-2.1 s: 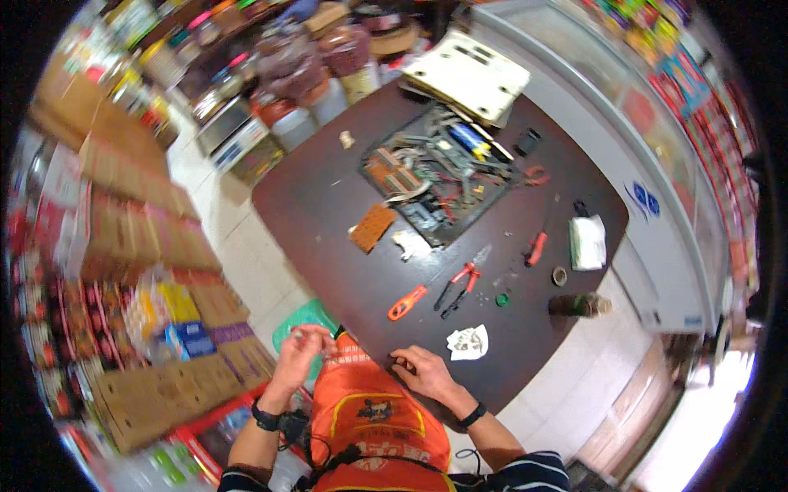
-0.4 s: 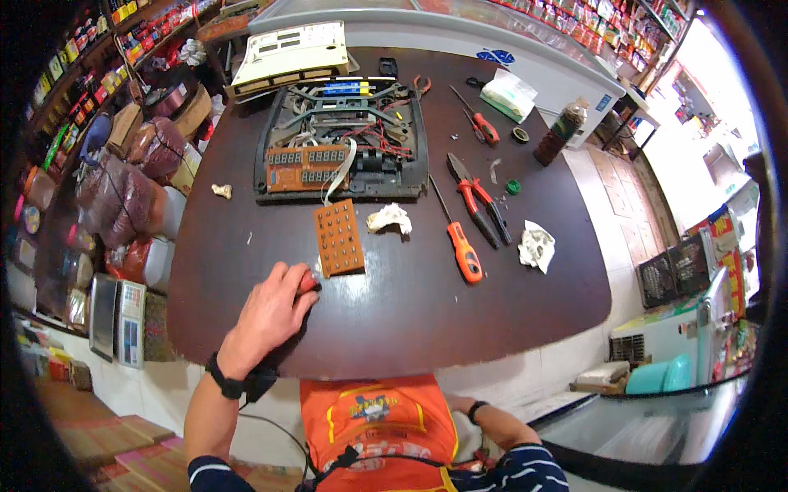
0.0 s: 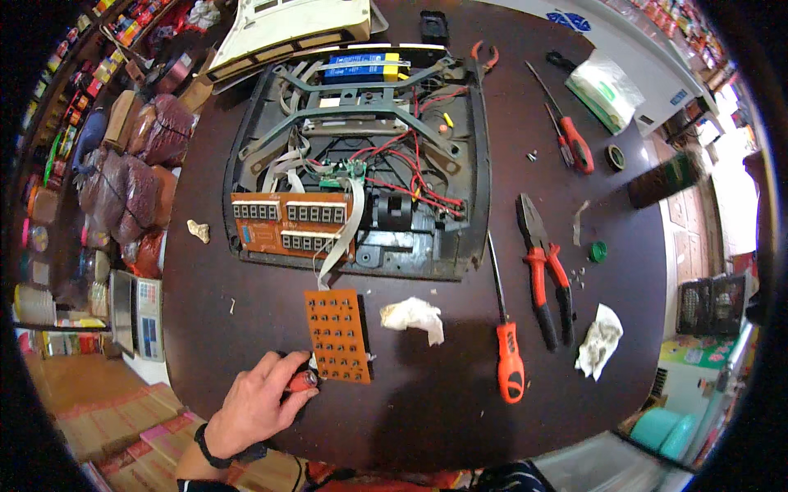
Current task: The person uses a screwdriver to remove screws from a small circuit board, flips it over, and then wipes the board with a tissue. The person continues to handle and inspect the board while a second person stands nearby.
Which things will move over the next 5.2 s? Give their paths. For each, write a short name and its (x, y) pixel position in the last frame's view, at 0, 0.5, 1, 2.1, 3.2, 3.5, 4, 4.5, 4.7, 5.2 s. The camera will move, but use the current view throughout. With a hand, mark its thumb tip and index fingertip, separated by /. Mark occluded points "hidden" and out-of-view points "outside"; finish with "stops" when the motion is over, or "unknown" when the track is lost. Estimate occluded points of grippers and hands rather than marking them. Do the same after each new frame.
orange and green keypad circuit board: (337, 336) (337, 335) (276, 280) (382, 276) (386, 286) (394, 284) (397, 289) (387, 301) (384, 304) (370, 307)
screwdriver with red and clear handle: (303, 380) (297, 343) (246, 274) outside (311, 440) (318, 448) (312, 429) (271, 414) stops
left hand: (312, 395)/(304, 359) (328, 383)/(305, 322) (299, 342)/(275, 235) outside (358, 415)/(322, 440) (375, 422)/(336, 448) (381, 409)/(323, 423) (350, 390)/(285, 405) (345, 380)/(284, 395) (341, 392)/(280, 399)
right hand: (456, 409)/(465, 395) (458, 396)/(466, 379) (396, 457)/(383, 441) (448, 227)/(337, 229) (445, 235)/(342, 235) (454, 235)/(345, 231) (465, 245)/(356, 245) (455, 261)/(348, 262) (444, 271)/(339, 269) (427, 289)/(356, 249)

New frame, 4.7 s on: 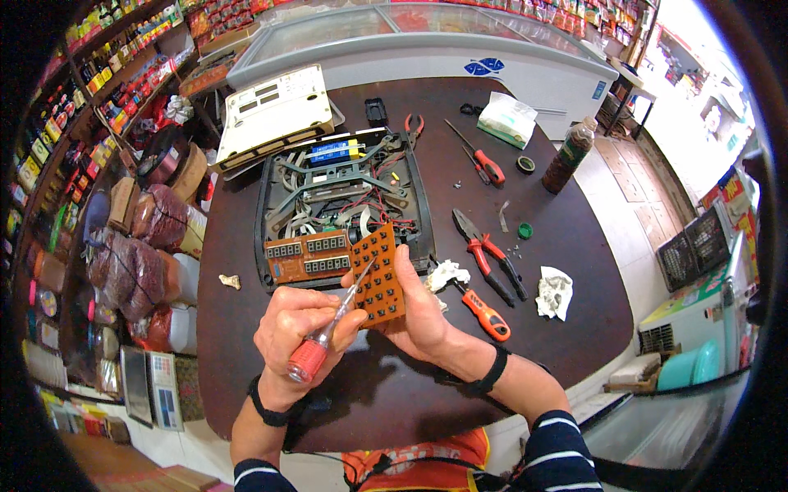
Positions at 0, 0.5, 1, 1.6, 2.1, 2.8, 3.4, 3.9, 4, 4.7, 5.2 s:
orange and green keypad circuit board: (378, 274) (371, 279) (372, 278) (368, 283) (371, 282) (365, 287) (368, 288) (367, 290) (365, 292) (359, 297) (358, 299)
screwdriver with red and clear handle: (323, 337) (320, 341) (306, 334) (294, 331) (281, 323) (291, 316) (249, 280) (255, 283) (256, 287) (263, 290) (253, 292)
left hand: (365, 313)/(333, 313) (364, 321)/(330, 319) (352, 314)/(319, 311) (341, 308)/(308, 308) (332, 309)/(295, 301) (349, 320)/(302, 297) (271, 267)/(261, 264) (288, 270)/(270, 265) (287, 274)/(271, 268) (303, 277)/(280, 273) (297, 279)/(270, 276)
right hand: (405, 245)/(348, 267) (398, 256)/(355, 255) (398, 258)/(355, 251) (395, 263)/(352, 255) (401, 261)/(360, 248) (387, 272)/(358, 246) (387, 253)/(337, 276) (383, 255)/(339, 273) (379, 258)/(339, 270) (369, 272)/(343, 266) (366, 276)/(341, 266)

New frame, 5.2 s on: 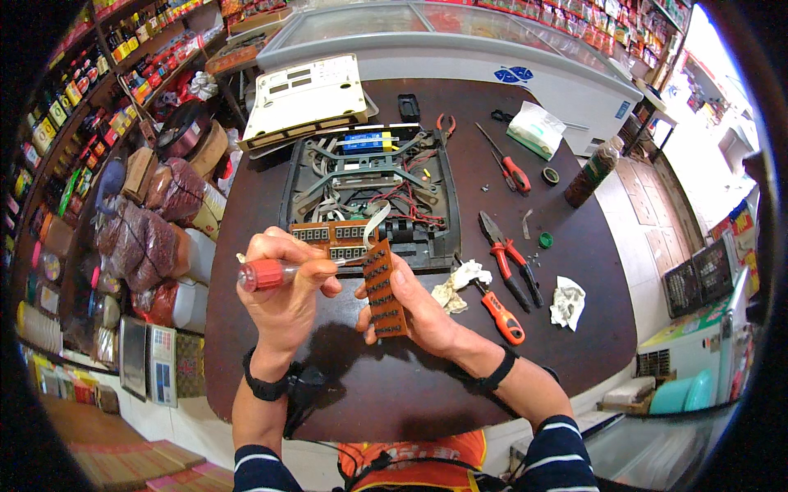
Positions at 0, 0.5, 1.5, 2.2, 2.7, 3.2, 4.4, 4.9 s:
orange and green keypad circuit board: (384, 289) (384, 288) (389, 288) (390, 288) (396, 285) (397, 284) stops
screwdriver with red and clear handle: (284, 272) (283, 273) (287, 273) (283, 271) (277, 263) (272, 279) (333, 314) (322, 313)
left hand: (332, 263)/(304, 257) (331, 264)/(303, 259) (333, 261)/(306, 260) (327, 253)/(301, 256) (319, 247)/(297, 250) (318, 264)/(293, 264) (393, 318)/(350, 302) (387, 312)/(345, 294)
right hand: (398, 267)/(368, 255) (397, 268)/(367, 254) (412, 256)/(361, 263) (410, 256)/(360, 263) (420, 250)/(361, 261) (419, 248)/(360, 262) (420, 246)/(365, 263) (424, 242)/(370, 259)

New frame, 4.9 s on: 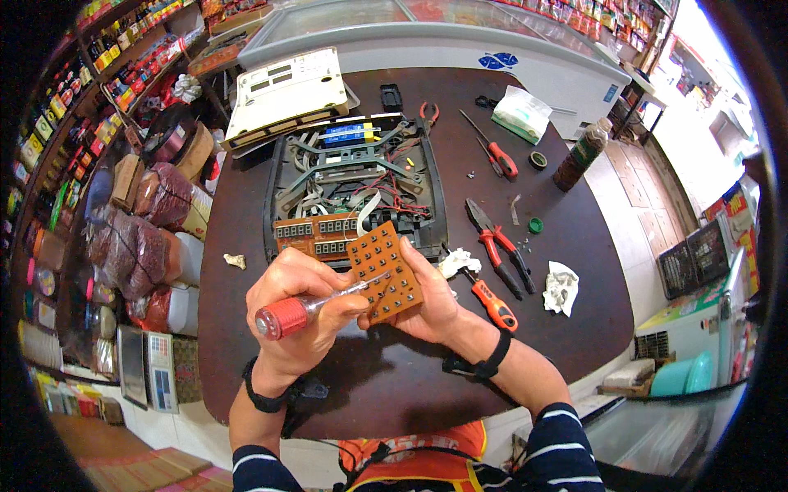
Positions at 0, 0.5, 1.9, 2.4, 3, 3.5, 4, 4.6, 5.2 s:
orange and green keypad circuit board: (385, 272) (382, 270) (395, 261) (389, 239) (397, 234) (398, 232) (401, 232) (391, 236) (386, 239)
screwdriver with red and clear handle: (304, 310) (307, 311) (257, 266) (327, 238) (336, 243) (338, 245) (344, 249) (329, 246) (336, 240)
left hand: (370, 306)/(327, 290) (370, 306)/(326, 290) (299, 249)/(292, 255) (354, 243)/(350, 243) (358, 248)/(353, 245) (358, 251)/(346, 249) (363, 252)/(350, 249) (350, 247)/(338, 240) (356, 254)/(342, 233)
right hand: (409, 233)/(354, 253) (405, 238)/(355, 255) (412, 220)/(365, 242) (443, 191)/(385, 214) (413, 224)/(404, 207) (410, 224)/(407, 209) (409, 226)/(411, 218) (402, 252)/(411, 239) (410, 255)/(418, 252)

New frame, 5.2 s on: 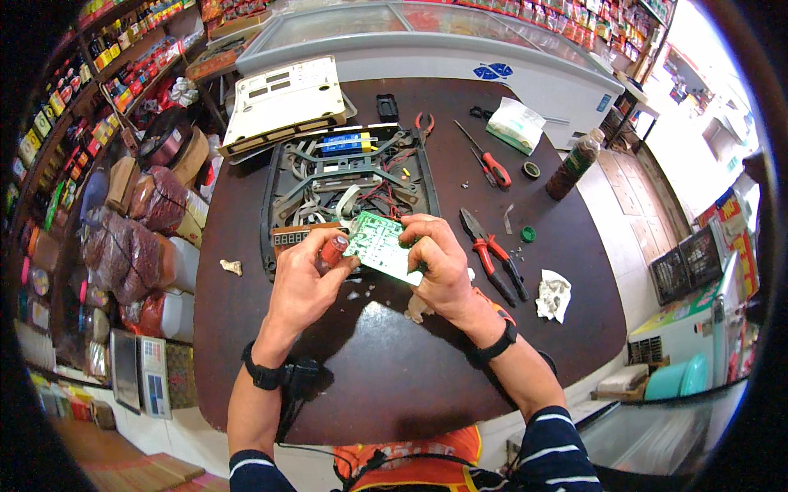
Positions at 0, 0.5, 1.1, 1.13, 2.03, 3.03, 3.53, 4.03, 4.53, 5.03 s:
orange and green keypad circuit board: (383, 247) (380, 246) (377, 247) (377, 246) (378, 251) (383, 254) (383, 256) (380, 263) (400, 242) (400, 245)
right hand: (405, 264)/(414, 261) (409, 262)/(411, 253) (406, 266)/(404, 254) (405, 266)/(403, 253) (403, 268)/(401, 254) (400, 268)/(388, 249) (394, 269)/(378, 241) (391, 276)/(373, 242) (401, 246)/(387, 245) (405, 244)/(384, 241)

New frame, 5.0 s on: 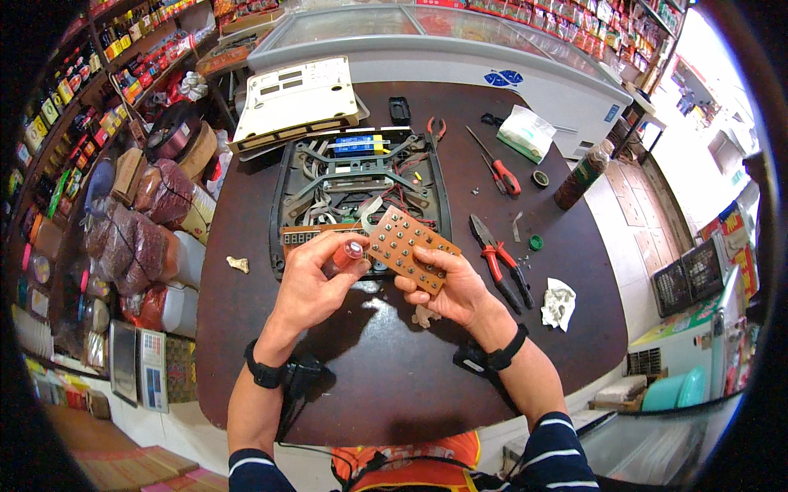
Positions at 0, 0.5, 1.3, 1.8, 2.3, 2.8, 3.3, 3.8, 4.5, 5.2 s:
orange and green keypad circuit board: (411, 248) (387, 269) (386, 269) (385, 268) (382, 268) (376, 274) (375, 275) (375, 275) (380, 269) (381, 269)
screwdriver with red and clear handle: (346, 255) (342, 244) (338, 240) (335, 239) (338, 238) (335, 239) stops
left hand: (362, 264)/(364, 245) (361, 260)/(356, 235) (360, 263)/(355, 234) (358, 258)/(350, 232) (357, 257)/(349, 234) (358, 257)/(346, 239) (359, 259)/(345, 239) (357, 259)/(343, 238) (349, 255)/(339, 233) (346, 254)/(338, 233)
right hand: (416, 248)/(395, 244) (401, 278)/(389, 256) (401, 281)/(384, 259) (392, 310)/(380, 255) (384, 314)/(383, 255) (377, 322)/(375, 265) (375, 324)/(374, 267) (373, 324)/(373, 266) (373, 321)/(385, 239) (377, 319)/(384, 237)

